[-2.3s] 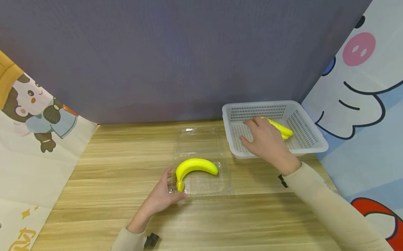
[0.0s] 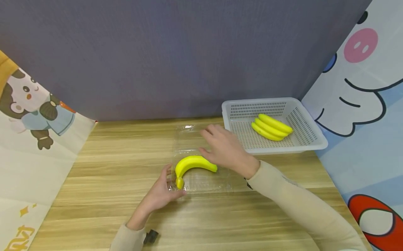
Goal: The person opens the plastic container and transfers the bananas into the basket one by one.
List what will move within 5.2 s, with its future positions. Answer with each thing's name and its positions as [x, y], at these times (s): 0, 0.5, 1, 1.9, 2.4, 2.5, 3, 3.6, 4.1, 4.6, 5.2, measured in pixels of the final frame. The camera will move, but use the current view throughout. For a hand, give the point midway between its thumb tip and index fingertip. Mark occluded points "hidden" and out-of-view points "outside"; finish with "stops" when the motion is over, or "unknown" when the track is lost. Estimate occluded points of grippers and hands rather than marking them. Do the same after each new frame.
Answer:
right hand: [202, 142] [197, 149] [196, 155] [198, 163] [203, 163] [204, 163] [200, 165] [198, 164] [197, 164] [197, 162] [199, 160]

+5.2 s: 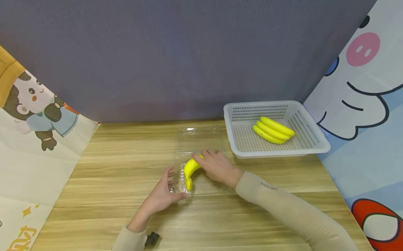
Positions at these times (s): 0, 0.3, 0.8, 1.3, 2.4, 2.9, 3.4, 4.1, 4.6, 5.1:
single yellow banana: [200, 162] [199, 160] [199, 158] [202, 150] [214, 133] [221, 128] [227, 124] [235, 119] [242, 118] [250, 117]
right hand: [201, 162] [201, 161] [202, 158] [207, 151] [222, 133] [229, 127] [236, 125] [244, 121] [250, 119] [257, 119]

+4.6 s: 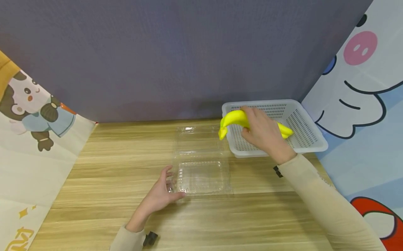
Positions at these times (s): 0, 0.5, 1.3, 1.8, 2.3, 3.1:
single yellow banana: [240, 117] [248, 116] [257, 117] [259, 120] [260, 122] [260, 131]
right hand: [248, 119] [255, 118] [263, 120] [265, 123] [265, 124] [268, 130]

